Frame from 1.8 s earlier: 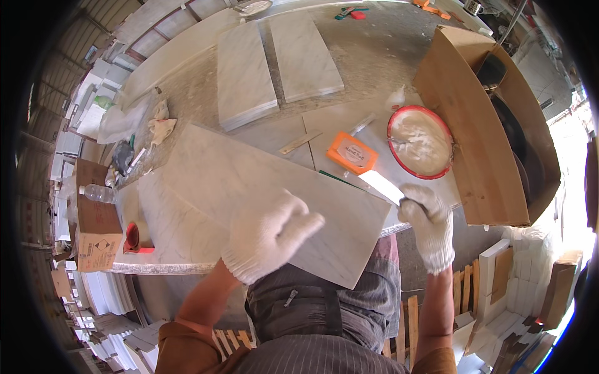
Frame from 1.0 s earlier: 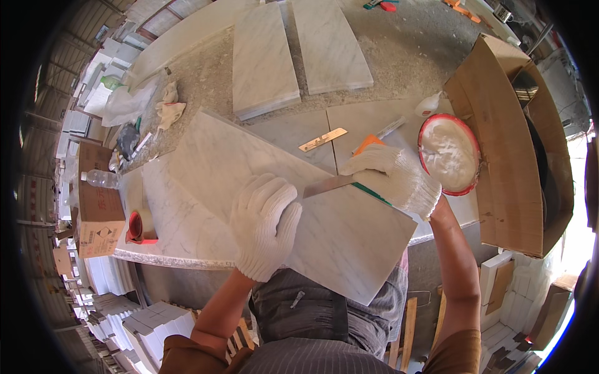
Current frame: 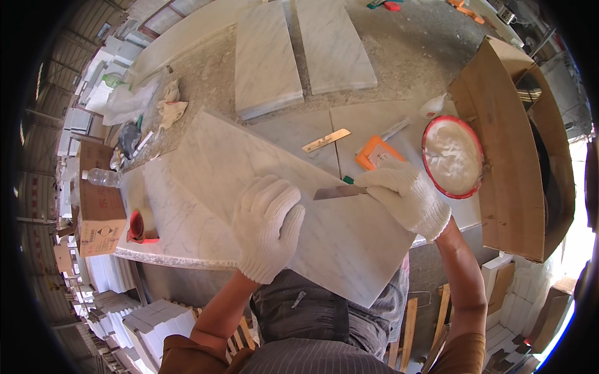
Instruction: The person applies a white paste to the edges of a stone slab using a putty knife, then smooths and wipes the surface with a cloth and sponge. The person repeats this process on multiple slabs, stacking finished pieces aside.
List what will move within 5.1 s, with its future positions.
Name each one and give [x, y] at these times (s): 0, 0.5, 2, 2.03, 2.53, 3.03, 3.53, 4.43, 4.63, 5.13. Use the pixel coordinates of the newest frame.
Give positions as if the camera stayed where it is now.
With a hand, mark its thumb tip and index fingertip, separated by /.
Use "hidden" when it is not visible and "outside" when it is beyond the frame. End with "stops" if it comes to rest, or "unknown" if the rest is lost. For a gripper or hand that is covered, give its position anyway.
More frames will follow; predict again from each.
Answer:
white marble slab: [292, 199] [292, 199] [292, 199] [292, 199] [283, 205] [289, 209] [294, 216] [293, 232] [289, 205] [282, 229]
metal putty knife: [346, 191] [349, 198] [442, 215] [437, 214] [404, 199] [416, 203] [433, 212] [459, 228] [493, 244] [477, 301]
left hand: [294, 206]/[296, 194] [295, 207]/[295, 194] [202, 157]/[185, 142] [201, 155]/[185, 142] [196, 148]/[183, 138] [191, 147]/[182, 141] [185, 153]/[177, 146] [146, 172]/[161, 164] [132, 143]/[152, 137] [131, 154]/[145, 131]
right hand: [376, 191]/[363, 183] [377, 193]/[364, 187] [435, 227]/[431, 223] [433, 227]/[429, 222] [412, 228]/[410, 215] [419, 226]/[415, 219] [427, 232]/[422, 224] [454, 246]/[452, 238] [476, 254]/[474, 240] [452, 274]/[465, 285]

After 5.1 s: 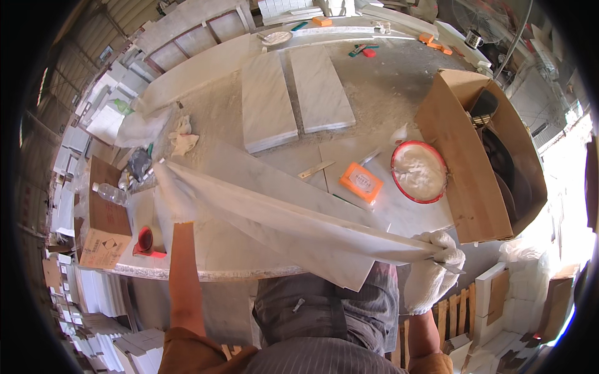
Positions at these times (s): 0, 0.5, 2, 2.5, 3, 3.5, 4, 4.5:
white marble slab: [285, 227] [286, 221] [279, 234] [281, 234] [282, 236] [282, 237] [285, 242] [281, 264]
metal putty knife: [449, 267] [443, 239] [323, 258] [319, 253] [328, 259] [343, 271] [362, 258] [329, 297]
left hand: [161, 167]/[171, 152] [285, 233]/[270, 203] [286, 243]/[267, 216] [287, 241]/[269, 216] [285, 242]/[268, 218] [286, 243]/[270, 218] [278, 250]/[266, 226] [261, 285]/[271, 265]
right hand: [421, 248]/[435, 256] [453, 234]/[450, 231] [356, 255]/[339, 242] [358, 254]/[341, 241] [357, 252]/[345, 241] [370, 261]/[353, 250] [386, 255]/[372, 246] [353, 294]/[343, 285]

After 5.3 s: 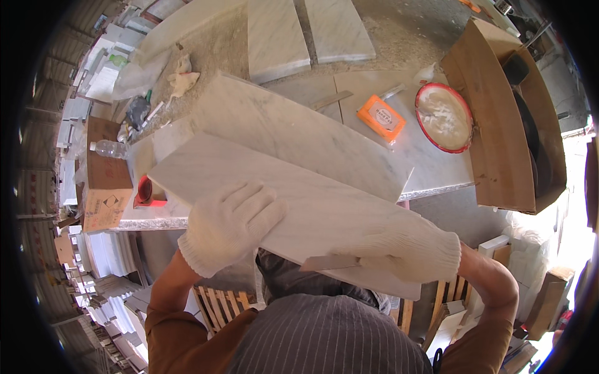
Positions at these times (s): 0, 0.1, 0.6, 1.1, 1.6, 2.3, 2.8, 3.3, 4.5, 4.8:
white marble slab: [292, 208] [292, 208] [294, 198] [291, 171] [295, 162] [292, 164] [300, 162] [299, 161] [297, 159] [292, 161]
metal putty knife: [337, 262] [340, 265] [387, 215] [362, 199] [355, 194] [367, 206] [497, 181] hidden [431, 222] [451, 217]
left hand: [263, 227]/[277, 208] [263, 225]/[277, 208] [261, 202]/[278, 187] [281, 177]/[285, 159] [293, 175]/[284, 155] [296, 178]/[283, 156] [300, 179]/[282, 151] [301, 175]/[285, 152] [304, 178]/[288, 145] [283, 167]/[264, 138]
right hand: [374, 260]/[353, 239] [377, 259]/[356, 238] [413, 225]/[391, 207] [407, 193]/[382, 178] [402, 196]/[378, 183] [402, 207]/[385, 185] [500, 200]/[492, 190] [384, 241]/[385, 236] [419, 239]/[418, 234] [441, 236]/[440, 238]

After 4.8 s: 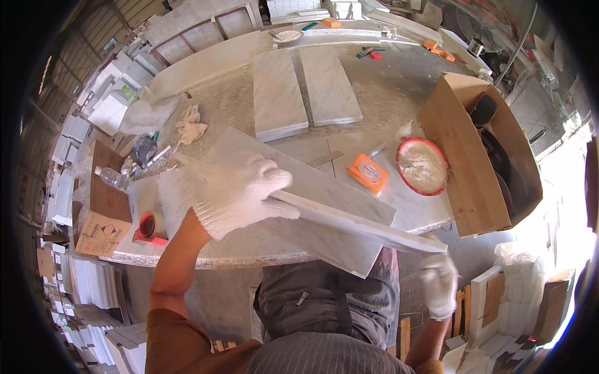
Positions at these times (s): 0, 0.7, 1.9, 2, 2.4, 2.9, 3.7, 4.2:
white marble slab: [299, 205] [270, 197] [280, 213] [279, 217] [288, 214] [291, 204] [277, 204] [279, 210]
metal putty knife: [433, 245] [304, 203] hidden hidden hidden hidden hidden hidden
left hand: [292, 210]/[278, 185] [269, 199]/[258, 180] [280, 196]/[269, 181] [283, 204]/[268, 184] [292, 205]/[276, 175] [386, 206]/[392, 183] [384, 250]/[388, 207] [378, 249]/[378, 212]
right hand: [427, 262]/[425, 264] [334, 195]/[320, 189] [447, 198]/[441, 188] [446, 200]/[441, 189] [439, 215]/[431, 211] [440, 215]/[432, 207] [440, 213]/[439, 206] [427, 214]/[424, 208]

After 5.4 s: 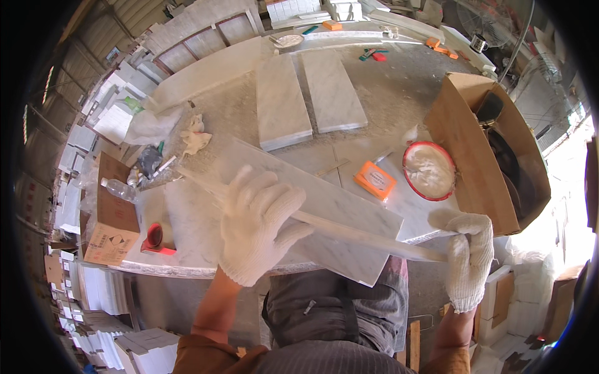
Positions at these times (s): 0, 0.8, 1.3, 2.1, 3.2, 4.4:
white marble slab: [304, 218] [304, 222] [319, 204] [319, 203] [331, 192] [318, 217]
metal putty knife: [432, 235] [358, 283] [369, 183] [350, 190] [422, 235] [405, 276]
left hand: [302, 228]/[300, 195] [303, 228]/[300, 198] [312, 194]/[311, 165] [317, 192]/[317, 161] [332, 175]/[324, 150] [344, 201]/[336, 181]
right hand: [443, 237]/[442, 229] [400, 266]/[393, 259] [395, 179]/[386, 168] [383, 187]/[365, 176] [425, 243]/[421, 240] [410, 283]/[403, 282]

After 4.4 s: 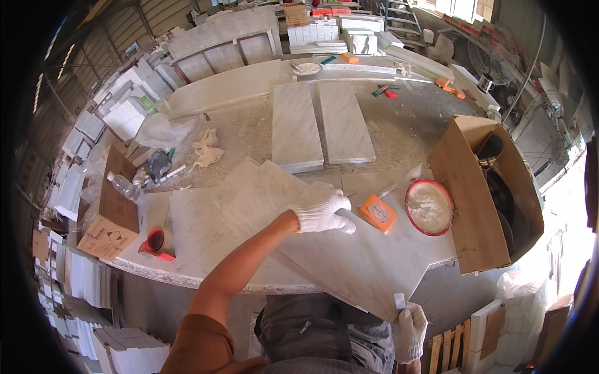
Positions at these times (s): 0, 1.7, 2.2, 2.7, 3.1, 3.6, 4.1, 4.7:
white marble slab: [323, 243] hidden hidden [333, 247] [334, 253] [334, 248] [335, 250] [320, 248]
metal putty knife: [401, 303] hidden hidden hidden hidden [436, 228] stops
orange sanding block: [377, 213] [377, 213] [377, 213] [377, 213] [377, 213] [364, 203] [448, 210] [413, 318]
left hand: [349, 230]/[343, 211] [328, 210]/[316, 207] [324, 207]/[311, 208] [349, 206]/[339, 209] [349, 213]/[341, 214] [356, 210]/[342, 215] [354, 209]/[340, 214] [272, 162]/[257, 157]
right hand: [405, 309]/[399, 308] [421, 216]/[427, 212] [416, 215]/[422, 215] [437, 218]/[442, 211] [405, 237]/[404, 221] [370, 218]/[373, 201] [438, 234]/[432, 211] [415, 335]/[404, 304]

